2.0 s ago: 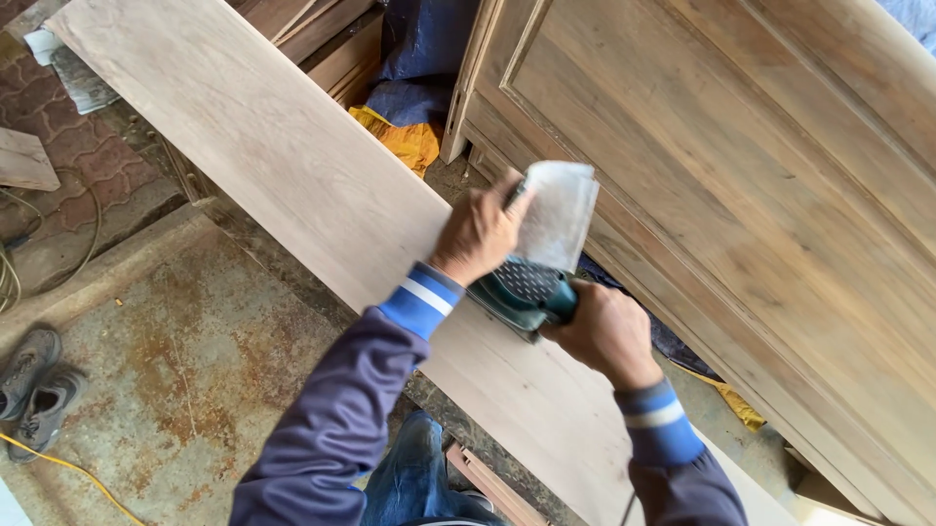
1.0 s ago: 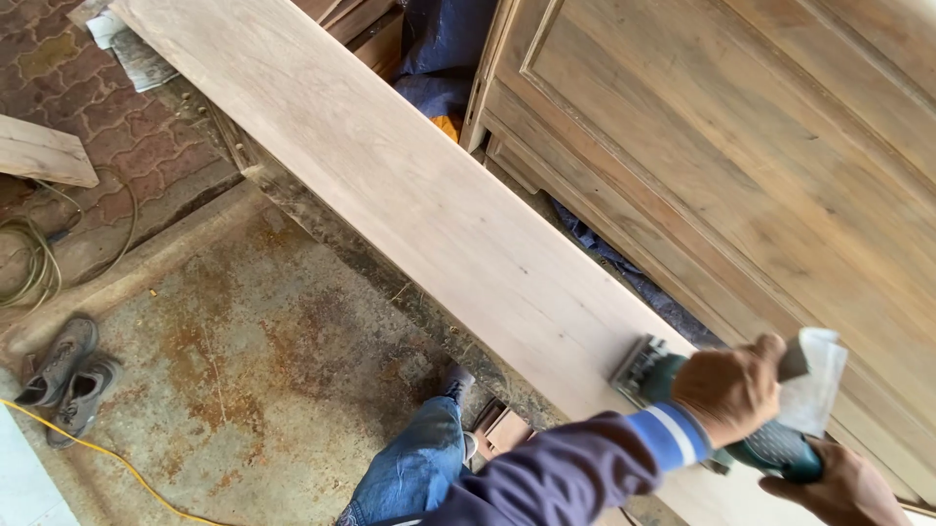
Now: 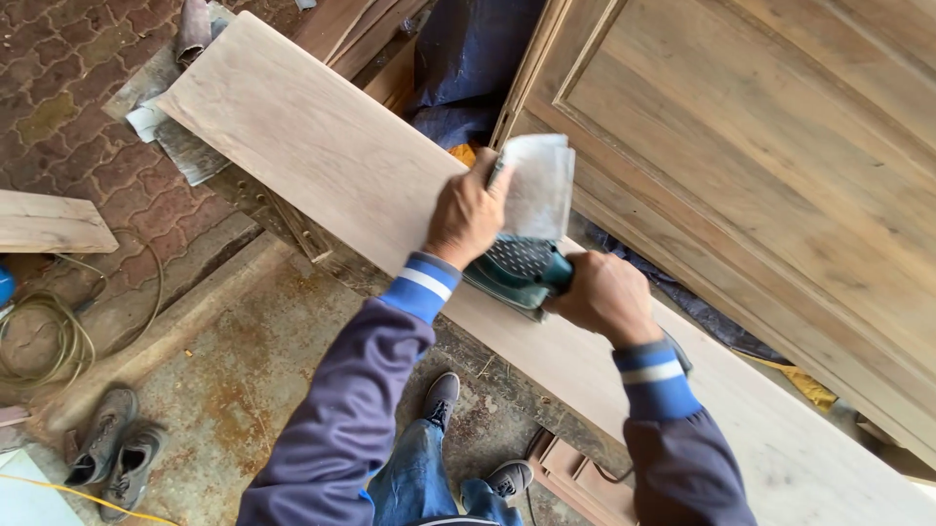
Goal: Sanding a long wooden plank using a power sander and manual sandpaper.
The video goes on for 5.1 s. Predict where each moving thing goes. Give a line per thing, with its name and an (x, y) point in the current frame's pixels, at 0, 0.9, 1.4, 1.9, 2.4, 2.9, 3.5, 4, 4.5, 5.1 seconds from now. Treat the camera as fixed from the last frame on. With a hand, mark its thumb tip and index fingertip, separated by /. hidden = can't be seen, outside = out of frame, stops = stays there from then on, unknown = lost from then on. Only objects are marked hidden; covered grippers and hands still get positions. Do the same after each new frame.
teal power sander: (516, 267) (732, 416) (617, 329) (461, 224) (635, 300) (605, 286) (439, 181) (614, 279) (786, 439) (692, 388)
folded gray sandpaper: (535, 188) (812, 365) (666, 259) (474, 131) (682, 222) (644, 204) (456, 81) (656, 198) (871, 390) (746, 320)
left hand: (506, 166)/(501, 169) (767, 346)/(761, 333) (631, 250)/(625, 233) (442, 110)/(437, 113) (649, 213)/(638, 191) (608, 194)/(602, 178) (417, 65)/(421, 52) (624, 182)/(615, 169) (835, 373)/(820, 364) (708, 311)/(699, 297)
right hand: (550, 301)/(564, 278) (757, 466)/(775, 446) (641, 371)/(663, 343) (496, 264)/(511, 234) (661, 347)/(685, 332) (634, 330)/(658, 314) (473, 226)/(496, 199) (636, 325)/(655, 310) (808, 490)/(830, 470) (711, 431)/(737, 413)

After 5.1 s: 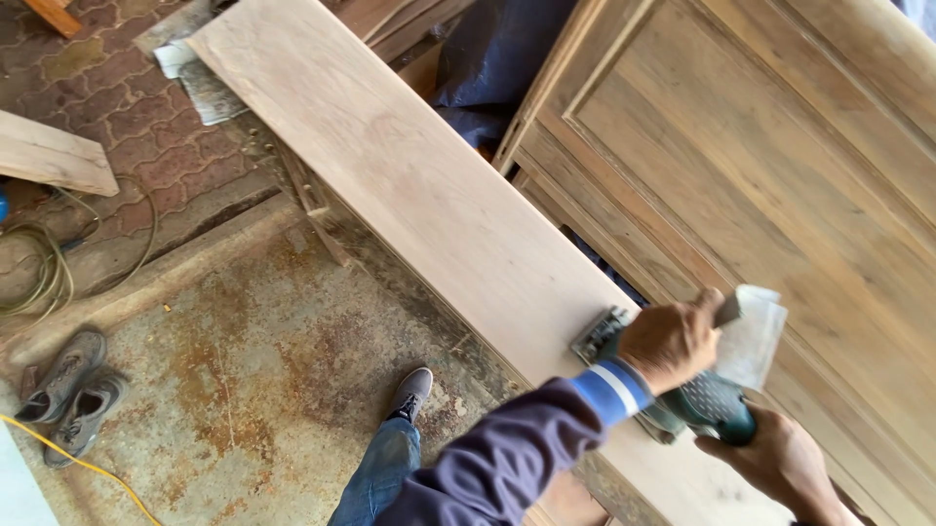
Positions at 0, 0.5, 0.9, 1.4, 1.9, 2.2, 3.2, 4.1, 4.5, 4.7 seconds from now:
teal power sander: (687, 400) (484, 253) (470, 254) (645, 420) (618, 399) (549, 327) outside (720, 514) outside outside
folded gray sandpaper: (749, 338) (519, 176) (501, 175) (701, 358) (674, 335) (579, 261) outside (754, 464) (769, 488) outside
left hand: (714, 326)/(707, 311) (478, 164)/(492, 138) (467, 153)/(471, 141) (668, 349)/(663, 330) (646, 323)/(642, 310) (556, 234)/(551, 239) (861, 522)/(860, 512) (735, 434)/(726, 430) (745, 458)/(733, 456) outside
right hand: (700, 447)/(726, 435) (501, 293)/(523, 274) (493, 295)/(512, 270) (654, 467)/(679, 450) (631, 441)/(652, 417) (567, 368)/(585, 344) outside outside outside outside

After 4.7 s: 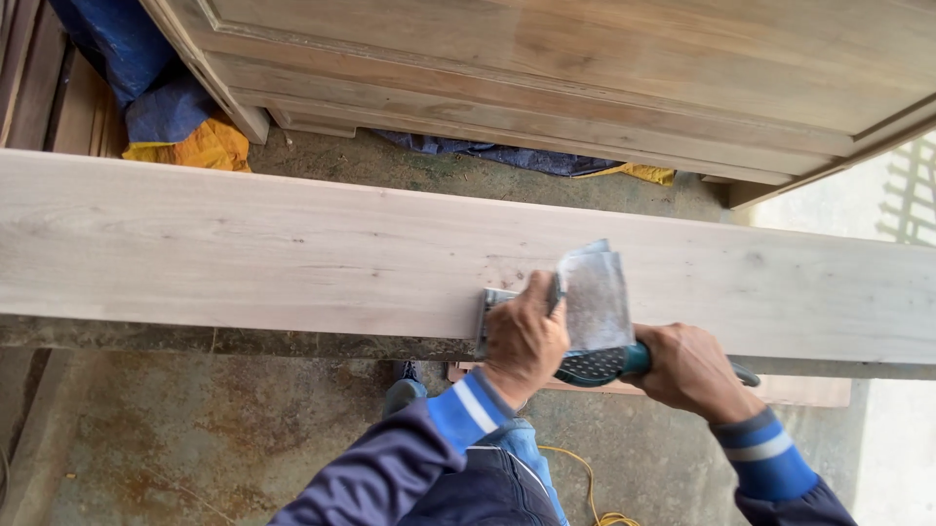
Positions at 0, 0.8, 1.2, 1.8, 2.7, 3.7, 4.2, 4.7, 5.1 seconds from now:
teal power sander: (582, 359) (651, 364) (461, 375) (702, 369) (497, 301) (713, 311) (737, 310) (468, 255) (280, 230)
folded gray sandpaper: (594, 298) (674, 310) (449, 313) (730, 308) (494, 231) (749, 238) (783, 242) (457, 175) (229, 135)
left hand: (563, 295)/(553, 292) (639, 310)/(630, 303) (416, 304)/(417, 303) (695, 314)/(684, 302) (457, 230)/(454, 228) (713, 246)/(705, 234) (749, 252)/(737, 240) (418, 175)/(412, 171) (172, 118)/(192, 134)
right hand: (623, 371)/(628, 351) (689, 382)/(716, 375) (524, 370)/(511, 356) (733, 392)/(758, 382) (538, 305)/(534, 279) (744, 340)/(769, 326) (777, 343)/(786, 317) (515, 272)/(523, 242) (354, 248)/(356, 211)

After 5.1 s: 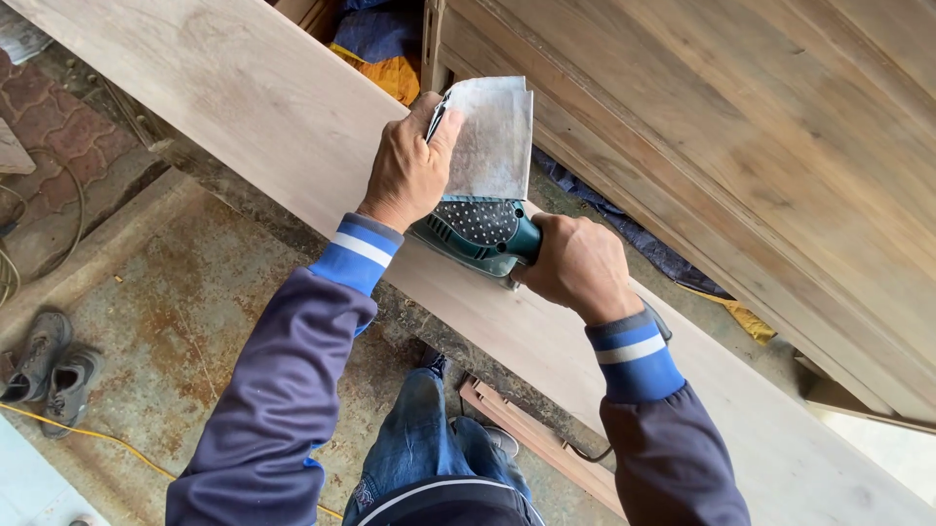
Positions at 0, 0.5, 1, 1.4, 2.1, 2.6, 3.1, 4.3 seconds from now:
teal power sander: (472, 231) (670, 368) outside (789, 466) (456, 282) (605, 402) outside (631, 434)
folded gray sandpaper: (487, 140) (733, 303) outside (869, 417) (461, 199) (624, 329) outside (650, 368)
left hand: (459, 110)/(455, 124) (691, 284)/(686, 273) (934, 495)/(922, 476) (825, 408)/(819, 392) (423, 176)/(429, 186) (588, 311)/(581, 309) outside (625, 346)/(620, 347)
right hand: (517, 273)/(533, 242) (694, 415)/(710, 378) outside (809, 511)/(826, 488) (503, 312)/(513, 286) (634, 434)/(640, 400) outside (669, 460)/(669, 438)

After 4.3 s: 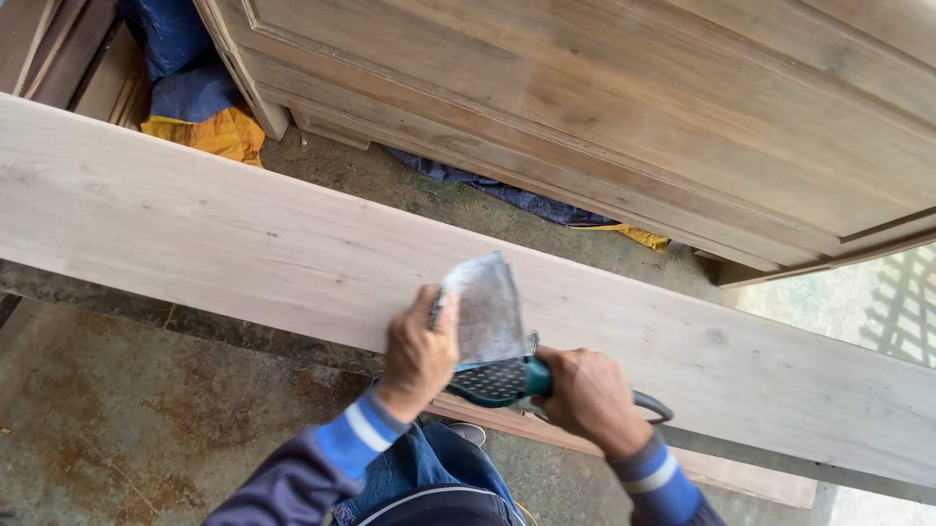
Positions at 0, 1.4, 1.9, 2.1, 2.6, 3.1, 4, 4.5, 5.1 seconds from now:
teal power sander: (493, 378) (611, 272) (849, 368) (885, 388) (741, 307) (715, 313) (716, 368) (740, 387) (826, 431)
folded gray sandpaper: (484, 310) (567, 232) (888, 316) outside (699, 244) (649, 249) (675, 294) (688, 307) (867, 371)
left hand: (450, 297)/(455, 300) (535, 221)/(534, 231) (850, 323)/(843, 311) (892, 336)/(884, 323) (666, 230)/(658, 234) (622, 235)/(612, 248) (643, 281)/(637, 292) (658, 294)/(652, 302) (832, 369)/(818, 355)
right hand: (545, 389)/(541, 368) (615, 318)/(614, 292) (859, 419)/(867, 402) (884, 438)/(886, 419) (719, 337)/(713, 301) (693, 339)/(683, 306) (696, 379)/(694, 350) (713, 399)/(709, 370) (831, 459)/(830, 436)

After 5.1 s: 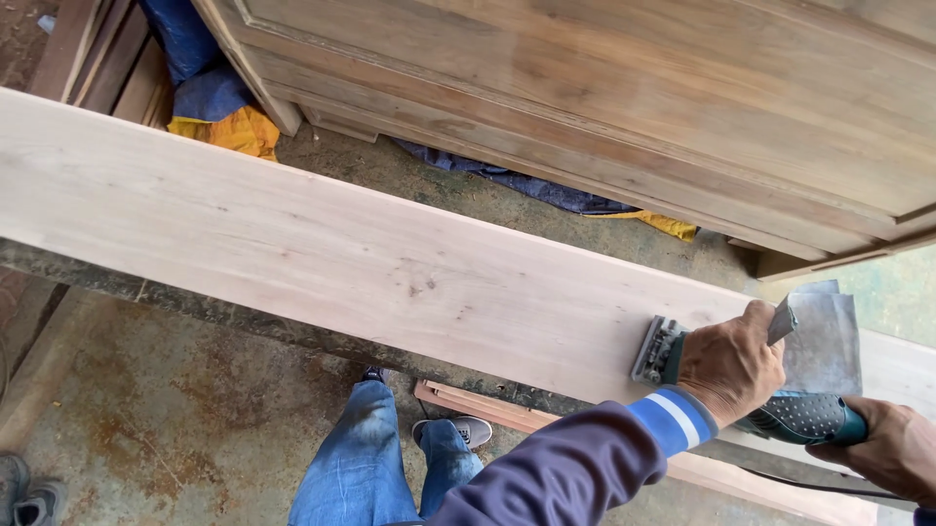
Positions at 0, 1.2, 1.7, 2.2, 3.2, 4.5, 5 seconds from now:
teal power sander: (768, 406) (680, 339) (790, 387) stops
folded gray sandpaper: (819, 340) (356, 267) (445, 353) (383, 346) (504, 332) (561, 371) (434, 332)
folded pale blue sandpaper: hidden hidden hidden (369, 331) (348, 284) (343, 288) (342, 295)
left hand: (782, 339)/(767, 324) (329, 249)/(356, 248) (422, 340)/(440, 342) (340, 307)/(402, 326) (329, 302)/(370, 284) (336, 318)/(358, 291) (348, 308)/(356, 299)
right hand: (815, 452)/(818, 427) (702, 413)/(732, 421) (757, 432)/(789, 439) (428, 367)/(443, 362) (463, 335)/(489, 313) (524, 373)/(543, 360) (461, 346)/(478, 325)

